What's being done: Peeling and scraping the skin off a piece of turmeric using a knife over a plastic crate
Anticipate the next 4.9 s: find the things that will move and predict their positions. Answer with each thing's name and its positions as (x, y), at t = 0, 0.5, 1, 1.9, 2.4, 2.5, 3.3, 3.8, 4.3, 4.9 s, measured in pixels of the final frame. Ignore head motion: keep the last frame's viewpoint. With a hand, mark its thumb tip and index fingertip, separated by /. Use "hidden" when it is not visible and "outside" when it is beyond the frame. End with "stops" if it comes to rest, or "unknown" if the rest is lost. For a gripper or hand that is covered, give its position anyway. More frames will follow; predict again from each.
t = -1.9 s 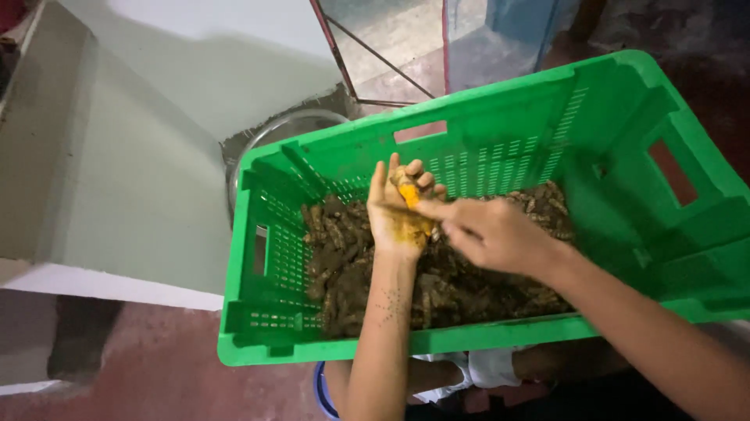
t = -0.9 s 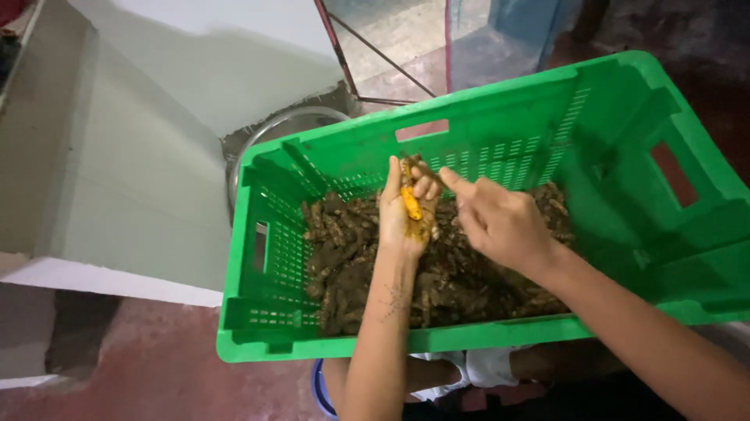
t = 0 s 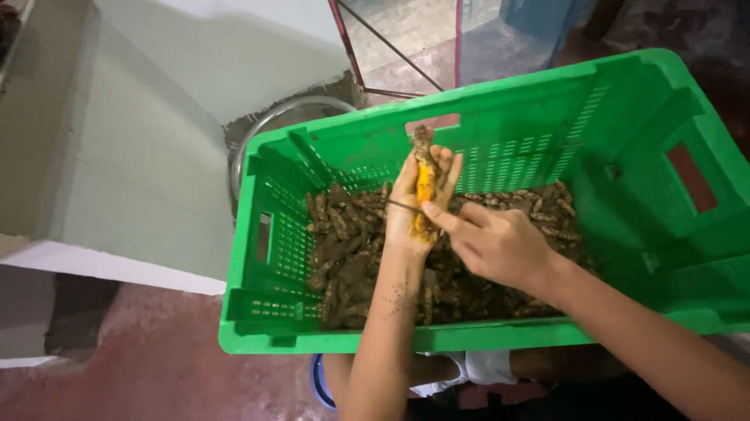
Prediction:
partly peeled turmeric root: (425, 179) (428, 172) (420, 180) (420, 179) (424, 188) (423, 180) (433, 180) (445, 176) (447, 190) (453, 184)
small knife: (420, 210) (426, 190) (434, 190) (452, 172) (432, 197) (421, 208) (435, 198) (440, 190) (439, 193) (455, 163)
left hand: (414, 158)/(426, 145) (419, 151)/(431, 138) (413, 156)/(422, 145) (407, 146)/(420, 139) (419, 152)/(430, 135) (414, 152)/(426, 131) (425, 157)/(433, 132) (441, 152)/(454, 136) (440, 164)/(448, 165) (448, 158)/(466, 144)
right hand: (453, 227)/(430, 214) (456, 211)/(429, 189) (458, 212)/(437, 195) (476, 196)/(458, 180) (456, 213)/(442, 201) (455, 229)/(436, 214) (451, 212)/(451, 214) (466, 216)/(446, 196) (466, 208)/(441, 192) (482, 184)/(459, 164)

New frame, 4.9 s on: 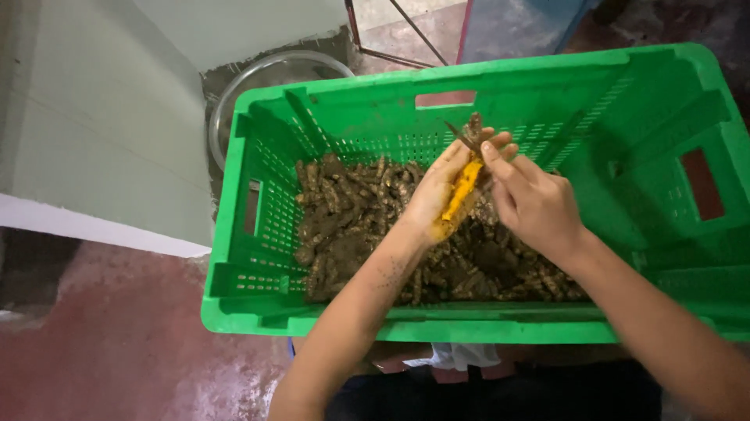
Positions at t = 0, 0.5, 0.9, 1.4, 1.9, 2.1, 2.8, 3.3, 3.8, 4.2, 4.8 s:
partly peeled turmeric root: (470, 171) (445, 155) (491, 174) (487, 173) (456, 167) (461, 171) (442, 167) (449, 162) (464, 163) (458, 161) (442, 155)
small knife: (476, 149) (440, 187) (572, 144) (497, 155) (465, 166) (475, 160) (450, 182) (435, 188) (465, 166) (465, 176) (446, 185)
left hand: (469, 143)/(490, 128) (436, 128)/(456, 111) (488, 150)/(503, 129) (481, 151)/(487, 159) (454, 135)/(461, 142) (459, 141)/(464, 141) (438, 137)/(441, 152) (446, 133)/(454, 140) (461, 131)/(492, 126) (455, 127)/(496, 124) (431, 121)/(477, 111)
right hand: (501, 175)/(481, 151) (475, 207)/(448, 186) (564, 179)/(599, 155) (512, 179)/(504, 151) (493, 191)/(473, 164) (501, 187)/(483, 160) (481, 205)/(454, 186) (469, 206)/(442, 185) (489, 195)/(468, 165) (482, 199)/(469, 179) (475, 207)/(452, 183)

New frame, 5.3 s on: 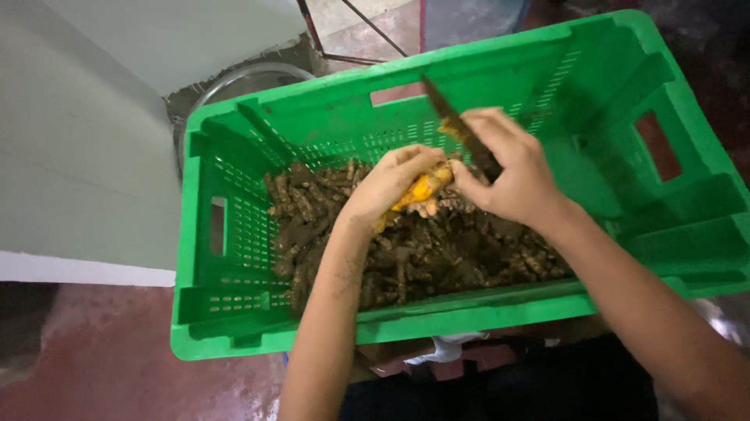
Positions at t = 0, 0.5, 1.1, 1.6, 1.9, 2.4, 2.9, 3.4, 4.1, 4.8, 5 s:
partly peeled turmeric root: (427, 185) (418, 127) (436, 149) (442, 139) (425, 149) (392, 139) (410, 143) (409, 135) (412, 137) (420, 128) (407, 121)
small knife: (461, 131) (458, 128) (457, 112) (458, 110) (444, 116) (403, 148) (420, 138) (432, 107) (422, 122) (421, 122) (409, 140)
left hand: (440, 152)/(446, 157) (430, 138)/(421, 116) (416, 128)/(441, 127) (449, 151)/(446, 122) (427, 138)/(433, 113) (387, 126)/(388, 107) (406, 136)/(403, 105) (402, 131)/(396, 98) (411, 145)/(396, 100) (422, 153)/(416, 102) (409, 149)/(400, 102)
right hand: (450, 166)/(453, 125) (432, 163)/(447, 154) (472, 135)/(464, 87) (472, 133)/(456, 93) (461, 148)/(447, 102) (429, 182)/(410, 138) (446, 166)/(426, 131) (455, 140)/(435, 100) (445, 152)/(424, 116) (445, 154)/(427, 115) (433, 170)/(406, 134)

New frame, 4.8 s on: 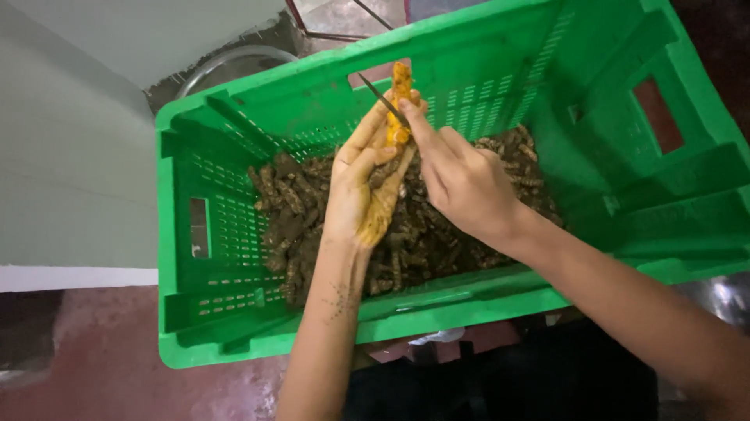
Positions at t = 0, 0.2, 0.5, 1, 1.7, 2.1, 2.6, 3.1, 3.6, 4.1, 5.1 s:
partly peeled turmeric root: (398, 122) (385, 114) (397, 119) (393, 108) (420, 119) (445, 155) (457, 134) (433, 133) (427, 128) (415, 126) (448, 117)
small knife: (398, 116) (386, 136) (400, 109) (385, 134) (433, 102) (482, 96) (513, 91) (462, 68) (440, 73) (418, 90) (460, 46)
left hand: (401, 149)/(393, 92) (388, 145)/(377, 93) (397, 150)/(383, 97) (401, 154)/(381, 94) (425, 178)/(417, 99) (429, 203)/(438, 140) (436, 144)/(430, 127) (371, 119)/(441, 104) (401, 115)/(433, 94) (400, 112)/(423, 86) (449, 156)/(461, 127)
right hand: (426, 148)/(403, 108) (415, 165)/(382, 130) (433, 139)/(405, 99) (421, 168)/(385, 131) (452, 135)/(434, 90) (448, 124)/(454, 93) (481, 89)/(491, 110) (472, 86)/(459, 101) (462, 98)/(441, 55) (439, 118)/(431, 74) (459, 68)/(453, 89)

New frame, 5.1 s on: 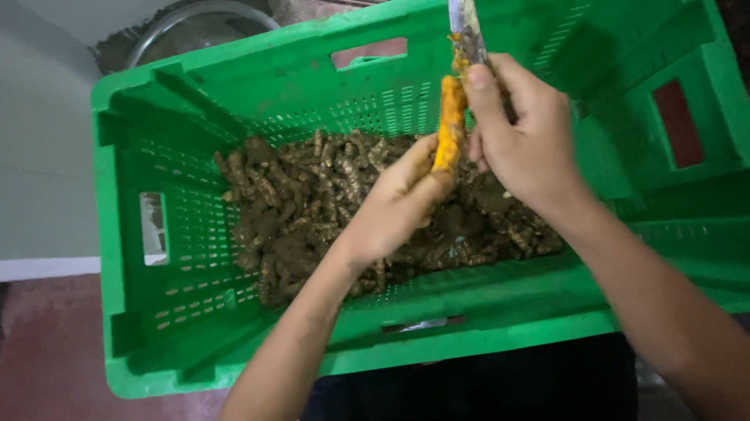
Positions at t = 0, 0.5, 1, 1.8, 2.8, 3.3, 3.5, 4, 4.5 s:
partly peeled turmeric root: (450, 129) (404, 108) (414, 107) (414, 109) (426, 117) (416, 123) (413, 118) (415, 116) (420, 114)
small knife: (472, 47) (407, 166) (406, 165) (405, 164) (431, 136) (433, 106) (401, 174) (402, 173) (408, 155)
left hand: (449, 174)/(463, 137) (381, 138)/(395, 98) (397, 139)/(397, 93) (401, 148)/(397, 99) (411, 149)/(411, 168) (398, 142)/(418, 111) (398, 132)/(423, 104) (397, 131)/(427, 110) (407, 143)/(412, 100)
right hand: (470, 75)/(458, 96) (420, 185)/(442, 124) (437, 175)/(453, 149) (427, 181)/(458, 152) (455, 159)/(484, 137) (457, 123)/(495, 109) (422, 192)/(454, 166) (422, 191)/(452, 165) (439, 173)/(464, 151)

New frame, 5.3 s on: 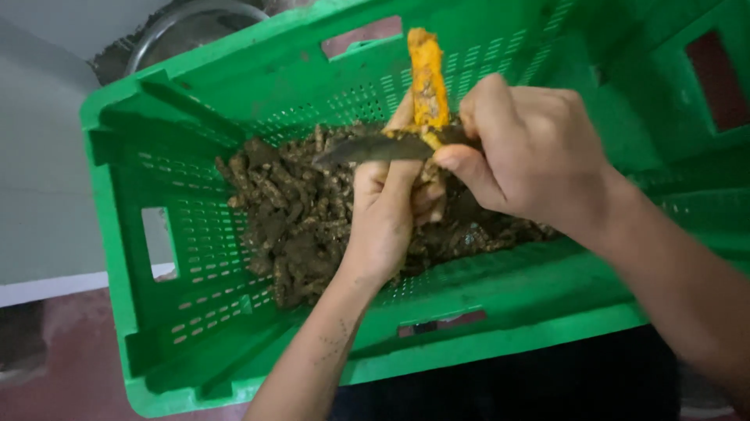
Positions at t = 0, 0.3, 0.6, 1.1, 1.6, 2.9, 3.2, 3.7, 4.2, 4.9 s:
partly peeled turmeric root: (430, 96) (424, 96) (426, 109) (421, 103) (425, 106) (408, 101) (416, 99) (406, 116) (399, 98) (407, 104)
small knife: (405, 145) (414, 141) (442, 59) (402, 147) (440, 85) (441, 68) (408, 124) (455, 51) (402, 129) (408, 114)
left hand: (421, 146)/(421, 179) (422, 142)/(407, 86) (418, 145)/(411, 96) (419, 139)/(411, 95) (418, 139)/(411, 91) (405, 136)/(394, 91) (414, 140)/(417, 161) (406, 146)/(393, 110) (404, 144)/(407, 120) (405, 146)/(402, 121)
right hand: (444, 160)/(482, 130) (438, 155)/(487, 122) (455, 66)/(510, 59) (430, 161)/(469, 135) (470, 86)/(507, 78) (469, 80)/(501, 76) (423, 129)/(467, 105) (471, 60)/(513, 53) (410, 138)/(449, 111) (406, 123)/(450, 92)

